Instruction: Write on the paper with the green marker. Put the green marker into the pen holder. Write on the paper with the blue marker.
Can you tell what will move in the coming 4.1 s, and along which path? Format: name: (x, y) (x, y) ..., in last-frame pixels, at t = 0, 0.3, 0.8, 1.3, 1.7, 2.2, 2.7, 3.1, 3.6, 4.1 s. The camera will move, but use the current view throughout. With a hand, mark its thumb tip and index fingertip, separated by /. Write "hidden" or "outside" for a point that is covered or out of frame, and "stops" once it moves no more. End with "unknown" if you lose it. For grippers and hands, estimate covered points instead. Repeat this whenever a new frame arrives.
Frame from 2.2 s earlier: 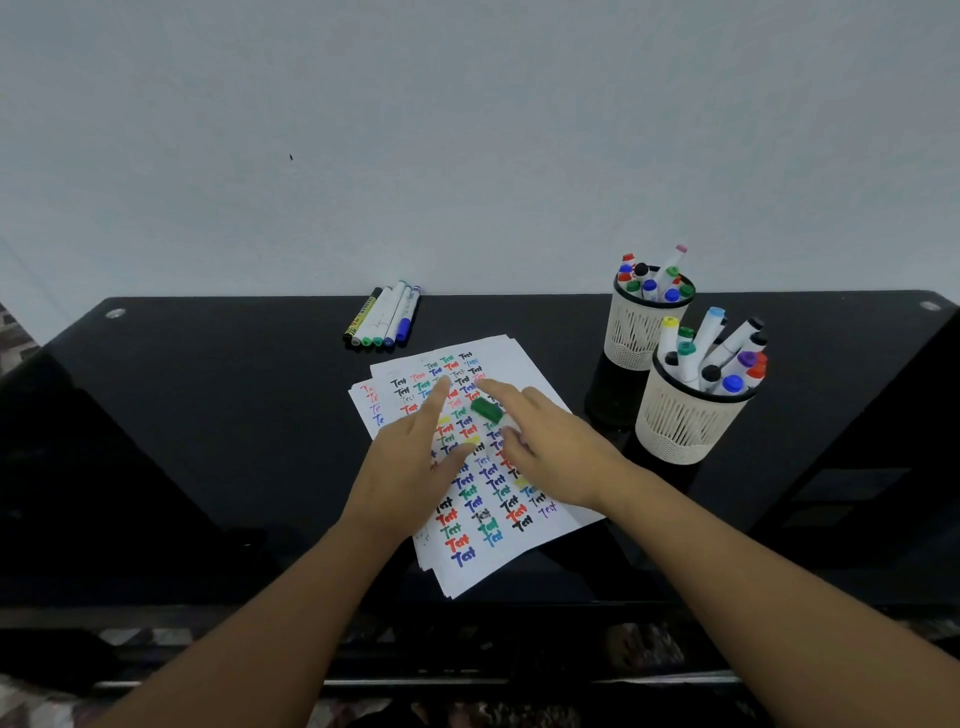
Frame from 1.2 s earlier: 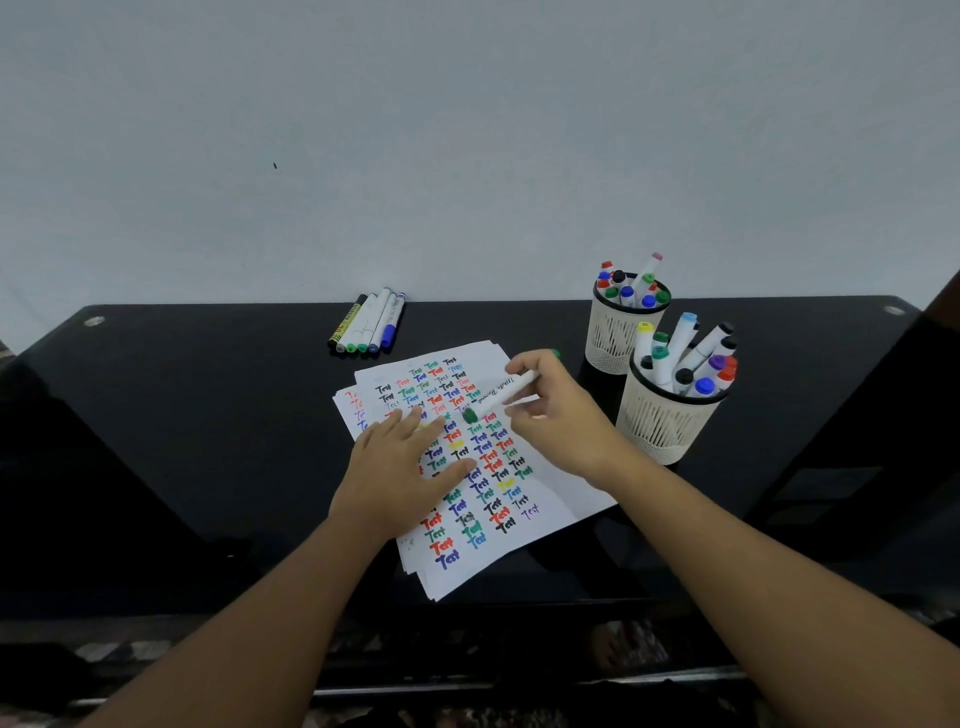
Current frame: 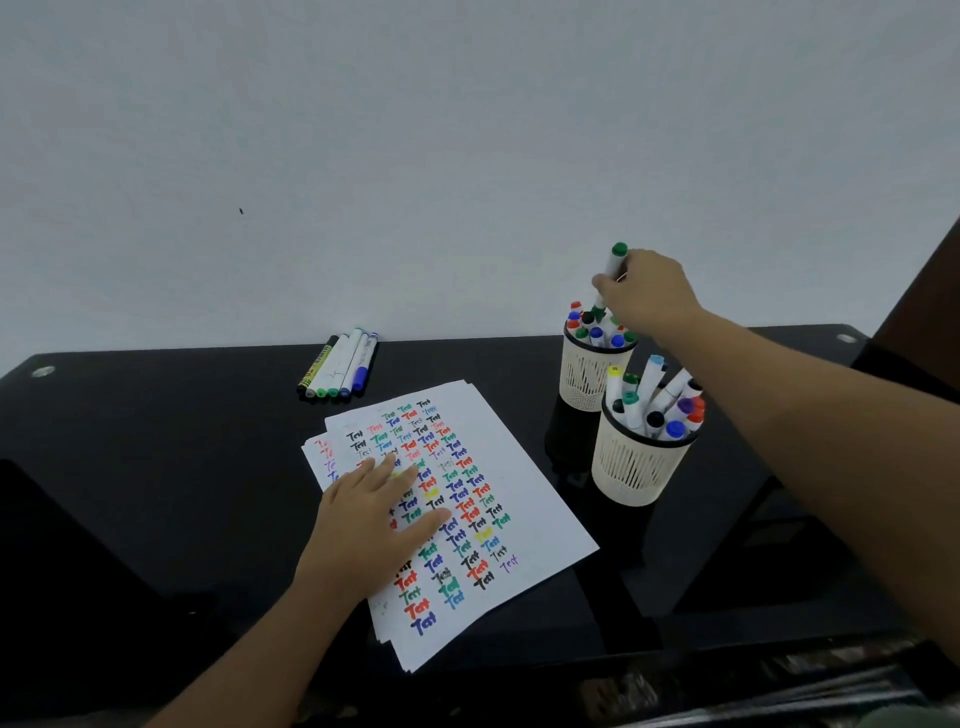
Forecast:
white marker with dark green cap: (609, 278) (611, 291) (601, 297) (599, 304) (598, 310) stops
white marker with blue cap and barcode: (365, 366) (365, 366) (365, 366) (365, 366) (365, 366) (365, 366) (372, 370) (366, 363) (420, 453) (395, 480)
blue marker cap: (360, 381) (360, 381) (360, 381) (360, 381) (360, 381) (360, 381) (370, 386) (364, 364) (405, 453) (384, 481)
left hand: (443, 508)/(415, 456) (443, 507)/(415, 456) (443, 508)/(415, 459) (444, 508)/(415, 460) (424, 492)/(393, 439) (402, 498)/(373, 444) (402, 498)/(374, 444) (403, 495)/(375, 442) (390, 484)/(369, 442) (379, 489)/(380, 478)
right hand: (600, 274)/(612, 288) (602, 292)/(624, 261) (593, 294)/(597, 288) (601, 287)/(594, 281) (480, 335)/(476, 330) (390, 397)/(363, 368) (395, 385)/(366, 368) (373, 370)/(369, 352) (413, 451)/(413, 448) (390, 482)/(395, 473)

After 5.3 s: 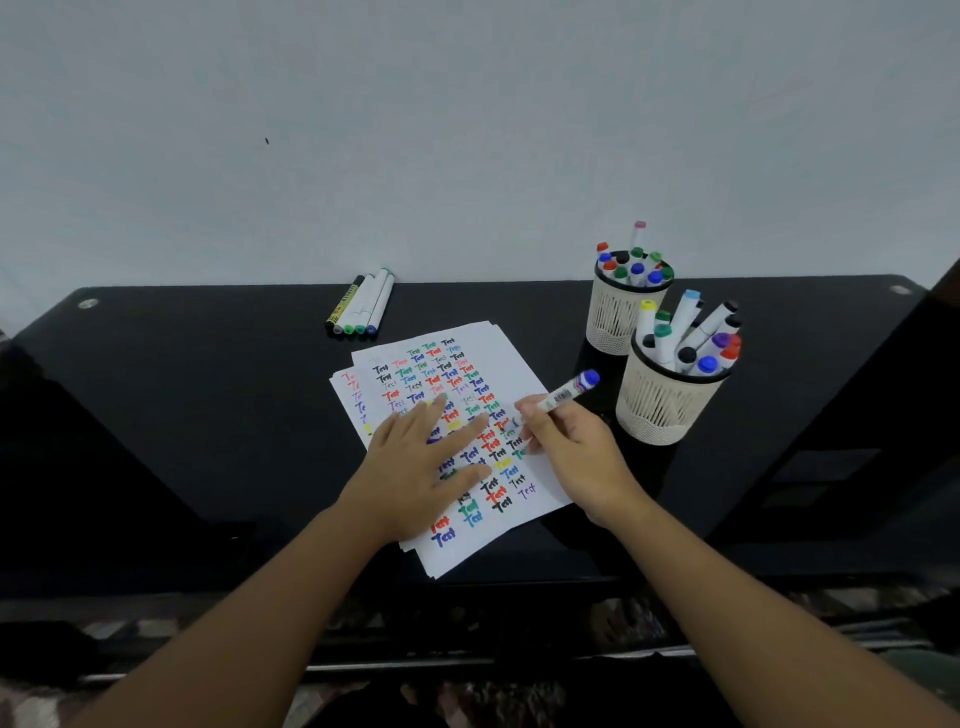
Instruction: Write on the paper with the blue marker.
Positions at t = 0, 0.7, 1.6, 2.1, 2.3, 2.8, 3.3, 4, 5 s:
white marker with blue cap and barcode: (558, 398) (592, 439) (587, 438) (594, 438) (592, 438) (596, 436) (597, 437) (598, 436) (518, 430)
left hand: (482, 466)/(483, 412) (486, 472)/(481, 420) (486, 472)/(480, 420) (486, 472)/(481, 421) (486, 472)/(481, 421) (486, 471)/(480, 421) (486, 472)/(480, 421) (487, 472)/(481, 420) (427, 427)/(431, 405)
right hand: (524, 404)/(515, 407) (547, 446)/(547, 452) (542, 445)/(545, 455) (548, 443)/(551, 450) (549, 444)/(551, 450) (553, 441)/(556, 449) (555, 441)/(558, 450) (556, 440)/(561, 448) (505, 431)/(502, 408)

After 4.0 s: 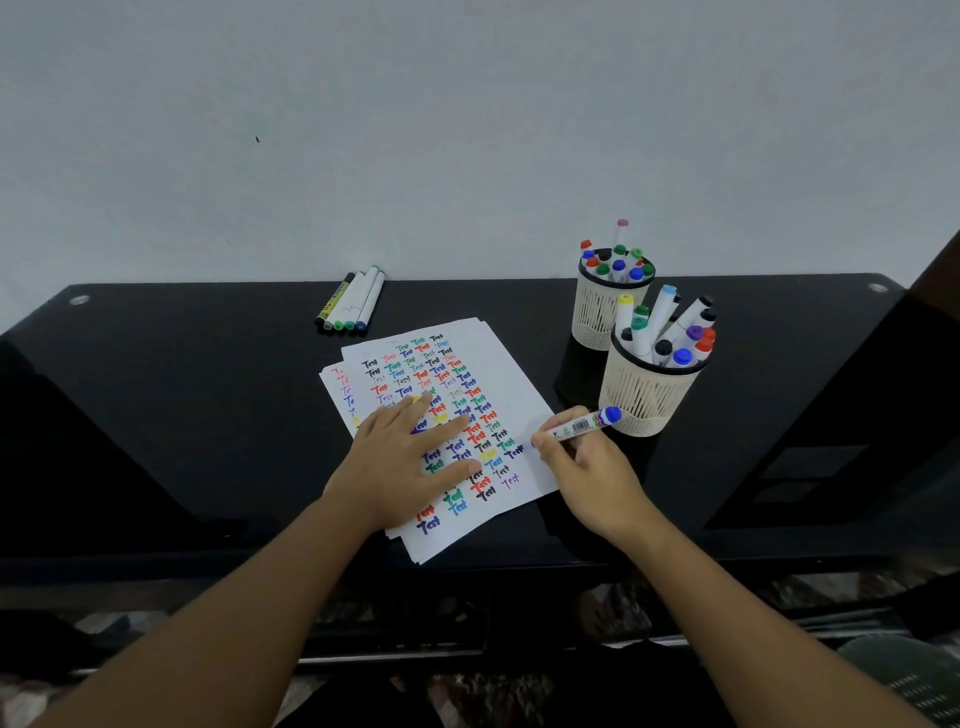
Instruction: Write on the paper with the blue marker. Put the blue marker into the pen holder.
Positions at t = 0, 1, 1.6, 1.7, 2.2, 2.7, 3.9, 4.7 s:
white marker with blue cap and barcode: (579, 426) (504, 422) (479, 423) (478, 424) (485, 392) (509, 383) (589, 260) (673, 281)
blue marker cap: hidden (421, 415) (439, 425) (438, 426) (465, 375) (496, 362) hidden hidden
left hand: (471, 463)/(467, 412) (414, 420)/(418, 398) (425, 437)/(434, 414) (427, 436)/(436, 412) (451, 439)/(423, 391) (451, 440)/(425, 400) stops
right hand: (538, 431)/(543, 439) (490, 423)/(487, 401) (471, 420)/(457, 404) (466, 424)/(455, 402) (485, 406)/(454, 346) (498, 383)/(500, 322) (582, 264)/(571, 271) (660, 283)/(689, 233)

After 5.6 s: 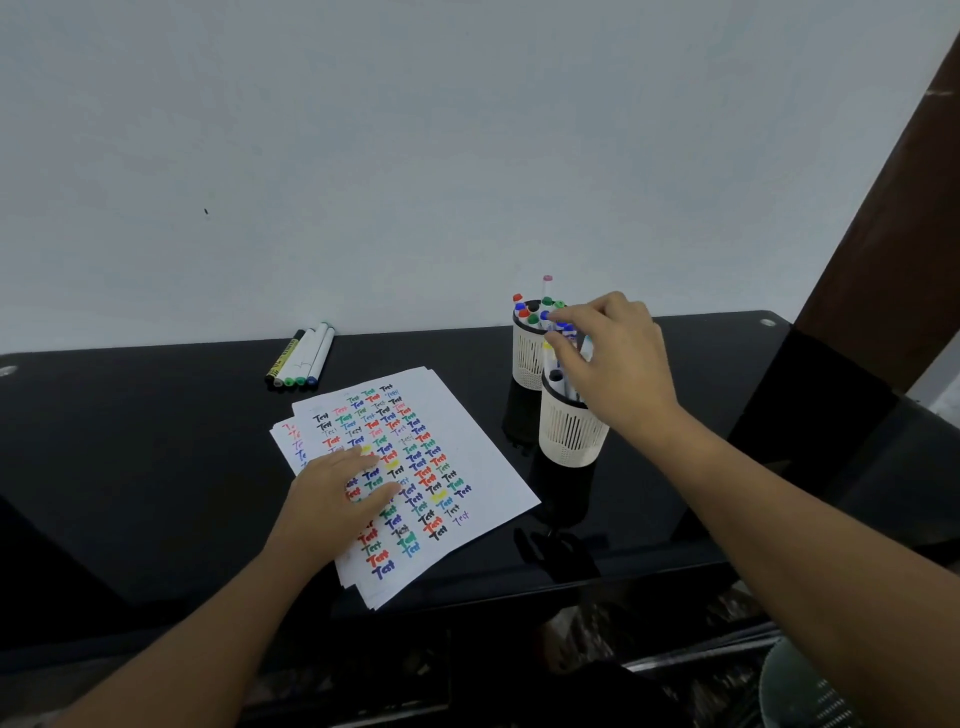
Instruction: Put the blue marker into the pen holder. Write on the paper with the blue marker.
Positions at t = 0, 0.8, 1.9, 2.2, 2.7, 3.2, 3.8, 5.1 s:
white marker with blue cap and barcode: (567, 333) (572, 357) stops
white marker with dark blue ends: (321, 356) (321, 356) (327, 371) (315, 356) (358, 437) (340, 459) (447, 468) (523, 464)
white marker cap with blue tip: (314, 377) (314, 377) (324, 382) (330, 399) (343, 435) (328, 461) (335, 460) (378, 476)
left hand: (396, 486)/(376, 457) (347, 479)/(318, 429) (346, 477)/(319, 427) (347, 475)/(320, 427) (324, 458)/(310, 425) (321, 470)/(324, 457) (324, 470)/(322, 460) (416, 502)/(417, 463)
right hand: (556, 330)/(551, 312) (374, 435)/(380, 398) (338, 380)/(321, 367) (335, 366)/(313, 348) (359, 440)/(356, 439) (333, 456)/(343, 451) (443, 428)/(412, 430) (478, 478)/(480, 488)

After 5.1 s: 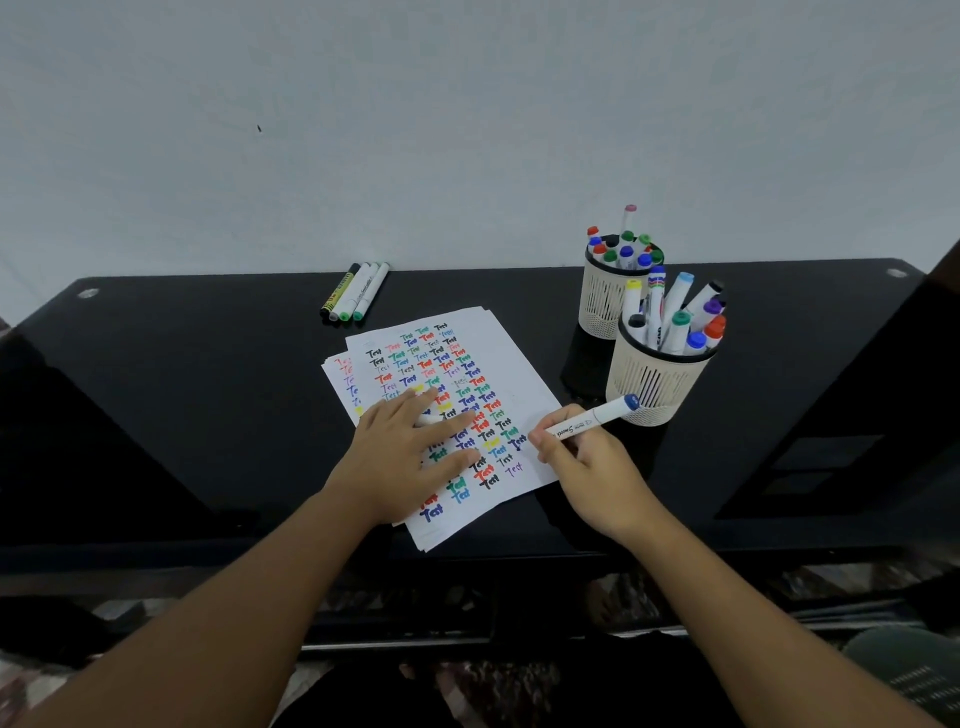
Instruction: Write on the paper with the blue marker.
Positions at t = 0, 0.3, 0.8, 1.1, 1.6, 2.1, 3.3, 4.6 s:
white marker with dark blue ends: (590, 419) (588, 419) (596, 416) (592, 419) (601, 415) (595, 414) (607, 416) (494, 409)
left hand: (468, 449)/(470, 408) (468, 451)/(470, 410) (468, 450)/(470, 410) (468, 449)/(470, 409) (467, 450)/(469, 410) (468, 450)/(470, 410) (458, 440)/(460, 394) (418, 412)/(424, 393)
right hand: (537, 429)/(538, 440) (535, 429)/(535, 438) (539, 426)/(538, 435) (537, 428)/(540, 437) (547, 421)/(553, 437) (545, 423)/(552, 438) (553, 415)/(555, 422) (493, 411)/(482, 394)

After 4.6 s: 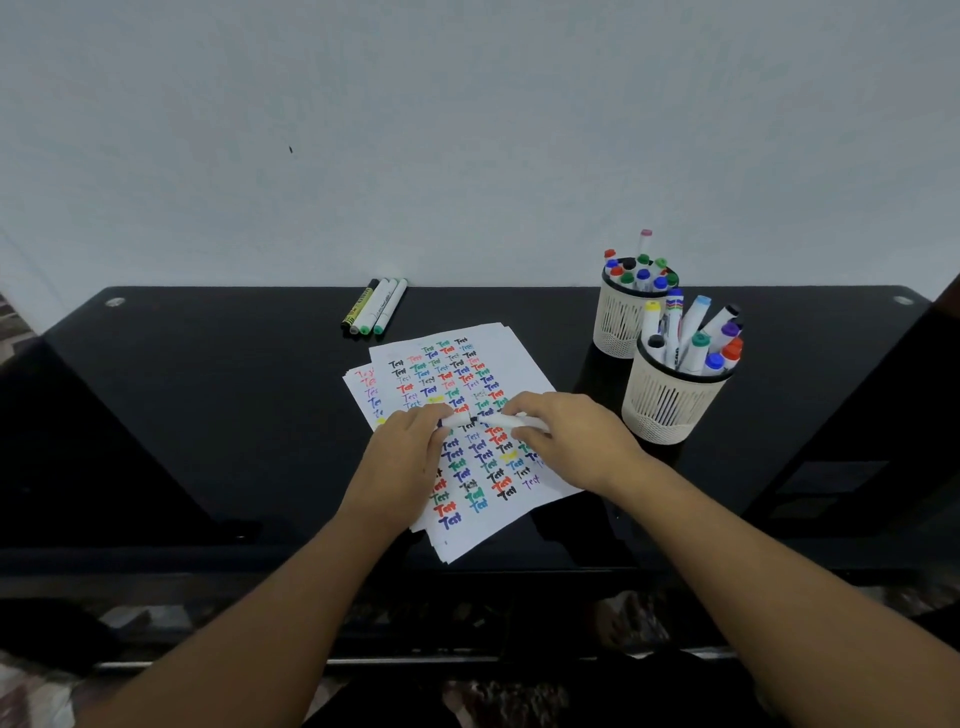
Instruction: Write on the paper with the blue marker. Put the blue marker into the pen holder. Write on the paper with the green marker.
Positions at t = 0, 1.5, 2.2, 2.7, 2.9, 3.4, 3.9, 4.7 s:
white marker with dark blue ends: (518, 423) (545, 356) (556, 368) (544, 365) stops
white marker cap with blue tip: (454, 422) (540, 348) (547, 361) (538, 362) stops
white marker with green ends: (390, 306) (390, 306) (390, 306) (390, 306) (390, 306) (394, 324) (405, 340) (413, 411)
white marker cap with green tip: (379, 326) (379, 326) (379, 326) (379, 326) (379, 326) (387, 336) (391, 338) (400, 409)
left hand: (440, 425)/(445, 407) (465, 438)/(442, 399) (417, 427)/(392, 376) (411, 422)/(391, 377) (411, 422)/(390, 376) (411, 423)/(390, 376) (403, 412)/(385, 375) (391, 414)/(394, 403)
right hand: (513, 425)/(502, 409) (550, 375)/(539, 325) (553, 369)/(561, 357) (417, 337)/(396, 313) (404, 336)/(378, 313) (396, 327)/(381, 319) (402, 336)/(400, 329) (409, 405)/(421, 407)

